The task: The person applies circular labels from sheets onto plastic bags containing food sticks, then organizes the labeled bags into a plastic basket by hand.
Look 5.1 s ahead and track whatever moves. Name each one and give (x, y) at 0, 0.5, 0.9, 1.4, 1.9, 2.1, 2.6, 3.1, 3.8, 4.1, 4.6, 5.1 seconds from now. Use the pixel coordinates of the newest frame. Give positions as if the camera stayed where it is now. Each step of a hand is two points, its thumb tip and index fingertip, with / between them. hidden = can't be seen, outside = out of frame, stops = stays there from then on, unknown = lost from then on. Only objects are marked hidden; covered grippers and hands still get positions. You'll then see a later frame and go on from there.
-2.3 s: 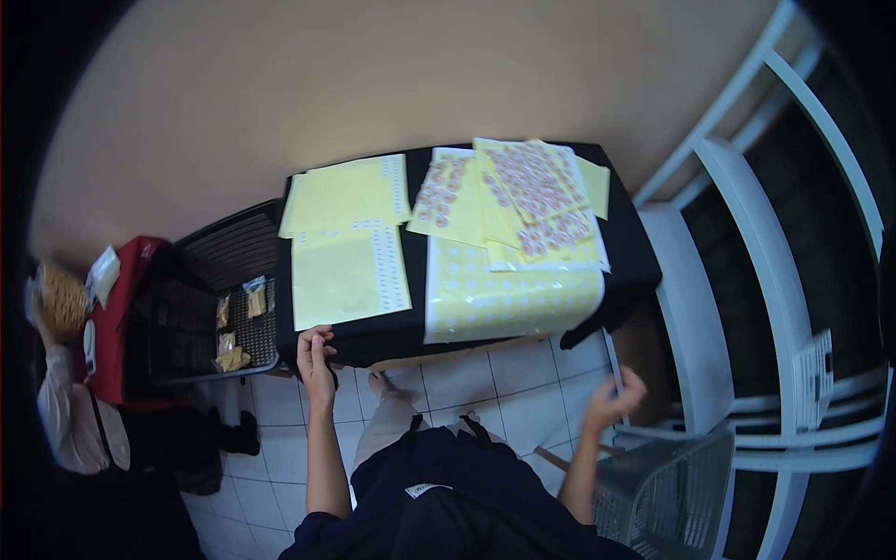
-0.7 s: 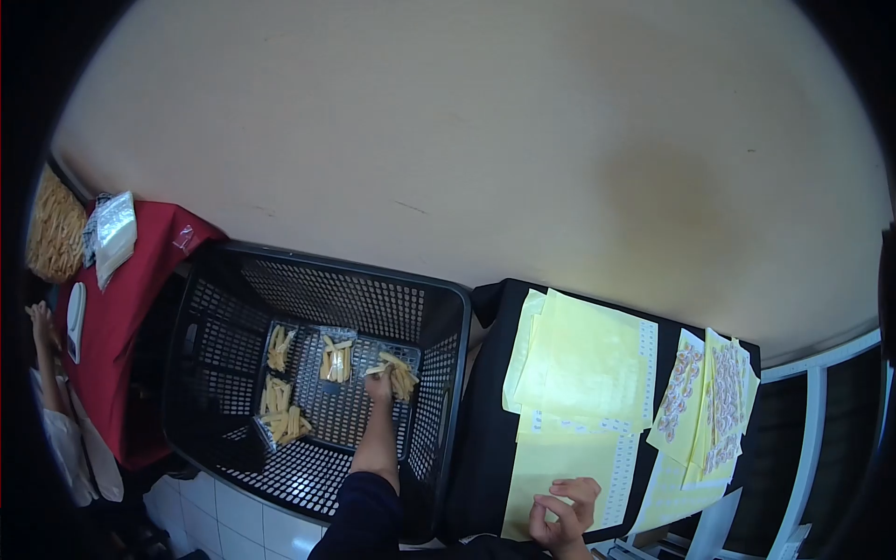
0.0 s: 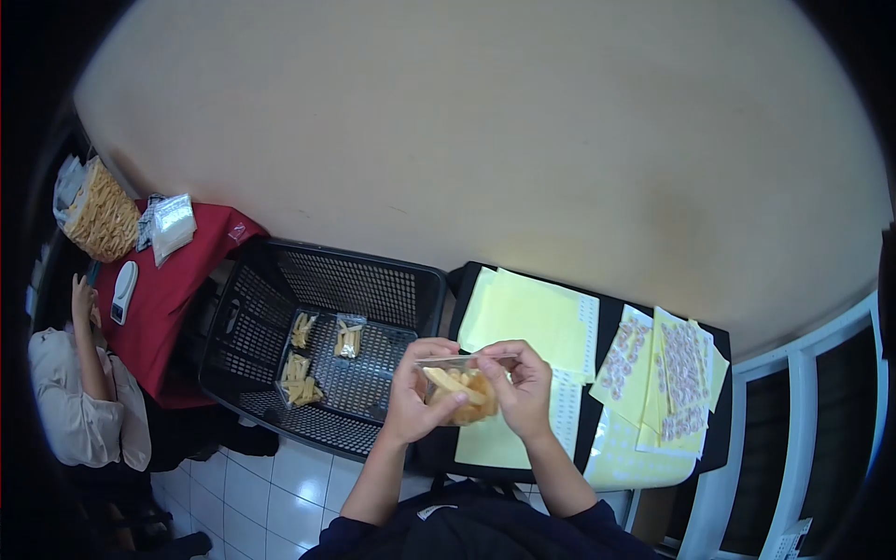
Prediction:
clear bag of food sticks: (461, 391) (533, 451) (537, 470) (538, 499) (528, 483) (506, 456) (482, 465) (485, 453) (502, 453) (501, 453) (525, 426) (535, 438)
small white label: hidden hidden hidden hidden hidden hidden hidden hidden hidden hidden (593, 389) (547, 414)
left hand: (464, 385)/(449, 358) (532, 437)/(529, 437) (524, 449)/(532, 446) (532, 498)/(542, 462) (525, 463)/(530, 455) (498, 411)/(513, 420) (495, 415)/(520, 426) (502, 404)/(529, 414) (504, 417)/(526, 414) (503, 417)/(522, 415) (521, 396)/(531, 394) (542, 416)/(554, 407)
right hand: (480, 361)/(481, 354) (561, 442)/(563, 439) (572, 451)/(569, 448) (568, 499)/(568, 494) (560, 482)/(559, 470) (577, 453)/(584, 439) (562, 442)/(580, 427) (562, 412)/(581, 396) (564, 404)/(575, 394) (564, 403)/(570, 400) (590, 395)/(590, 394) (553, 418)/(556, 414)

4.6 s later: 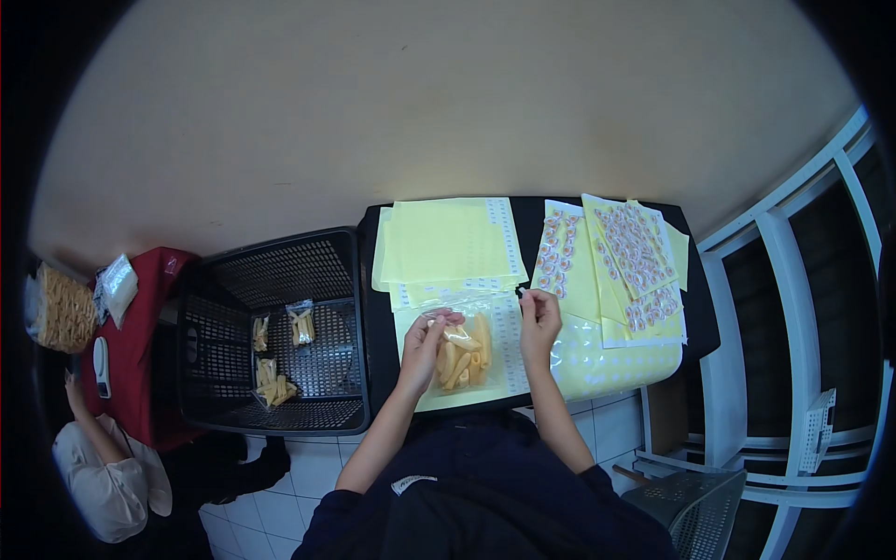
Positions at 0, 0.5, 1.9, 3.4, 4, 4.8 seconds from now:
round pink label: hidden hidden hidden (519, 309) (503, 325) (481, 347)
small white label: (521, 291) (463, 328) (455, 324) hidden hidden hidden
left hand: (437, 318)/(450, 314) (457, 331)/(472, 320) (443, 325)/(453, 324) (469, 335)/(465, 315) (463, 335)/(466, 317) (479, 346)/(469, 316)
right hand: (520, 299)/(520, 298) (470, 330)/(473, 325) (554, 287)/(559, 286) (535, 298)/(536, 294) (485, 342)/(472, 335) (487, 344)/(493, 305)

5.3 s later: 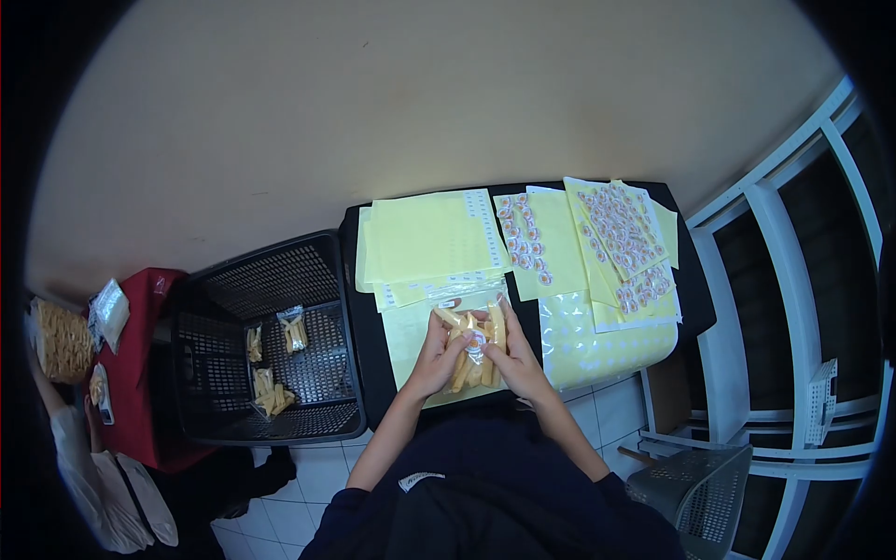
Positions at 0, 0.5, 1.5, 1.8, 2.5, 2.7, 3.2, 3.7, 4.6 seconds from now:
clear bag of food sticks: (472, 344) (482, 353) (679, 500) hidden hidden hidden hidden hidden hidden
clear bag of food sticks: (293, 330) (293, 330) (293, 330) (293, 330) (293, 330) (293, 330) (303, 338) (280, 302) (471, 354)
left hand: (470, 335)/(458, 300) (481, 339)/(477, 310) (574, 451)/(566, 429) (538, 459)/(525, 439) (288, 362)/(285, 363) (290, 350)/(281, 355) (317, 345)/(298, 341) (308, 321)/(281, 306) (448, 329)/(451, 326)
right hand: (481, 341)/(501, 296) (487, 363)/(520, 317) (679, 501)/(686, 503) (695, 497)/(704, 500) (486, 389)/(496, 368) (481, 388)/(493, 366) (479, 386)/(493, 364) (426, 352)/(440, 322) (478, 318)/(474, 312)

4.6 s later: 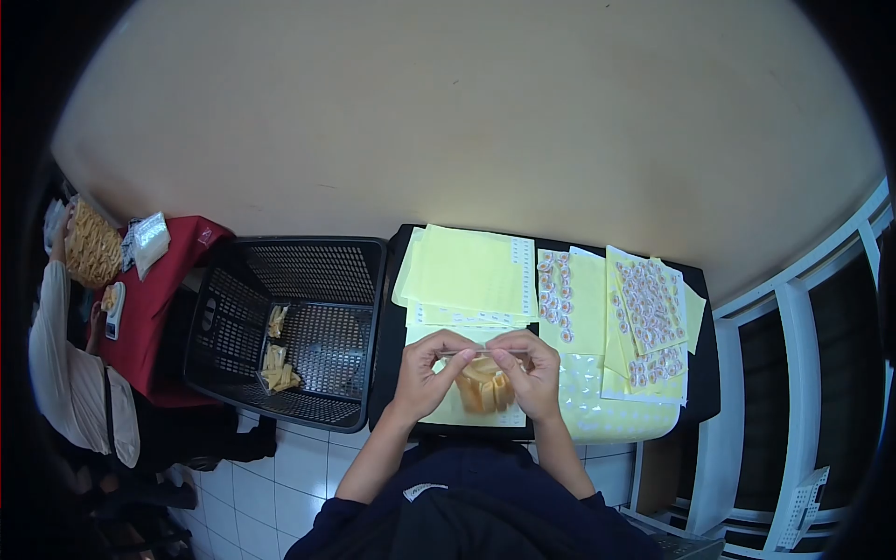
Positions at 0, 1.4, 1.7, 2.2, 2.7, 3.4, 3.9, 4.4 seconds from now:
clear bag of food sticks: (483, 382) (453, 381) (455, 379) (478, 383) (478, 386) (471, 398) stops
small white label: hidden hidden hidden (526, 335) (507, 341) (458, 361) stops
left hand: (469, 355)/(473, 353) (432, 357)/(456, 356) (437, 359)/(455, 353) (457, 361)/(464, 358) (458, 359)/(466, 356) (462, 368)/(468, 360) stops
right hand: (498, 352)/(496, 346) (503, 354)/(517, 334) (507, 348)/(514, 338) (515, 343)/(517, 341) (504, 345)/(504, 344) (465, 359)/(468, 357) stops

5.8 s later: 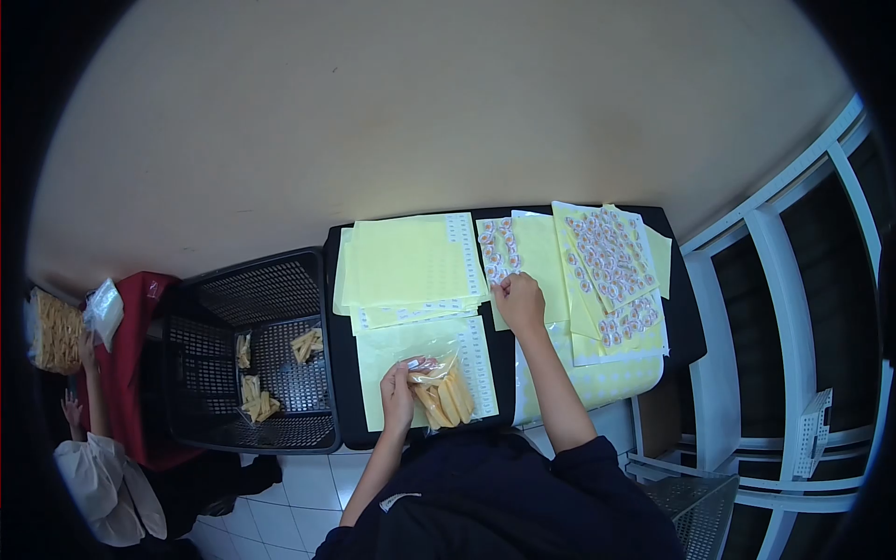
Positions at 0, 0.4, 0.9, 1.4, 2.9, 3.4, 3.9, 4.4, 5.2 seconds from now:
clear bag of food sticks: (442, 389) (441, 389) (434, 389) (433, 390) (438, 376) (435, 376) (434, 391) (696, 461) hidden
round pink label: hidden (497, 285) (437, 392) (435, 393) (448, 377) (440, 379) (442, 395) hidden hidden
left hand: (402, 363)/(421, 360) (402, 361)/(422, 358) (397, 358)/(417, 353) (397, 357)/(418, 353) (451, 391)/(412, 341) (440, 390)/(400, 334) (436, 399)/(412, 337) (507, 437)/(491, 401) (473, 495)/(466, 478)
right hand: (496, 286)/(504, 289) (497, 284)/(505, 287) (444, 389)/(451, 379) (440, 391)/(444, 378) (456, 369)/(470, 337) (449, 368)/(463, 337) (455, 397)/(478, 359) (694, 474)/(702, 464) (688, 527)/(693, 530)

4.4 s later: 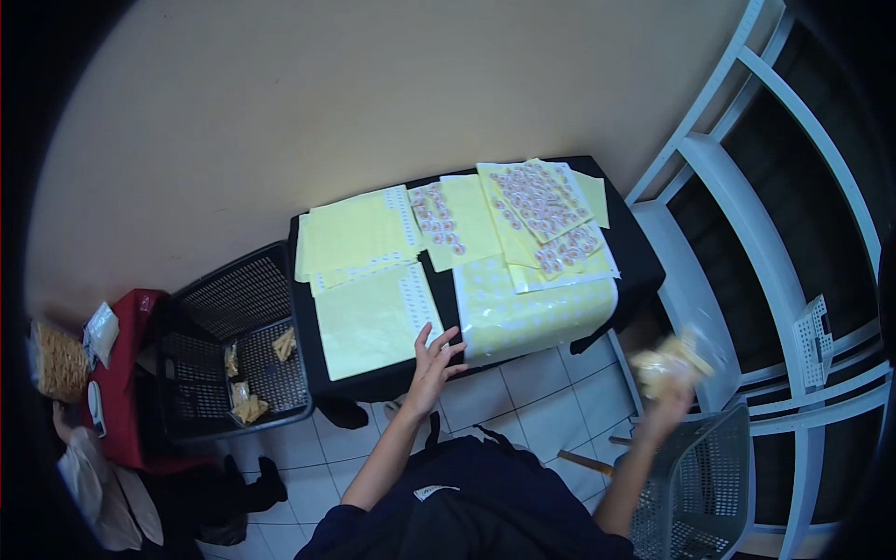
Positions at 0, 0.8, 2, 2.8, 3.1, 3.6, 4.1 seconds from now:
clear bag of food sticks: (284, 343) (284, 343) (285, 341) (258, 293) (295, 271) (326, 268) (326, 273)
left hand: (444, 346)/(430, 323) (433, 429)/(425, 414) (306, 341)/(298, 327) (236, 284)/(246, 275) (286, 267)/(294, 257) (321, 251)/(298, 232) (325, 251)/(295, 230)
right hand: (673, 376)/(681, 369) (704, 466)/(710, 468) (405, 337)/(422, 320) (292, 269)/(293, 244) (304, 253)/(303, 250) (333, 245)/(337, 223) (334, 247)/(333, 240)

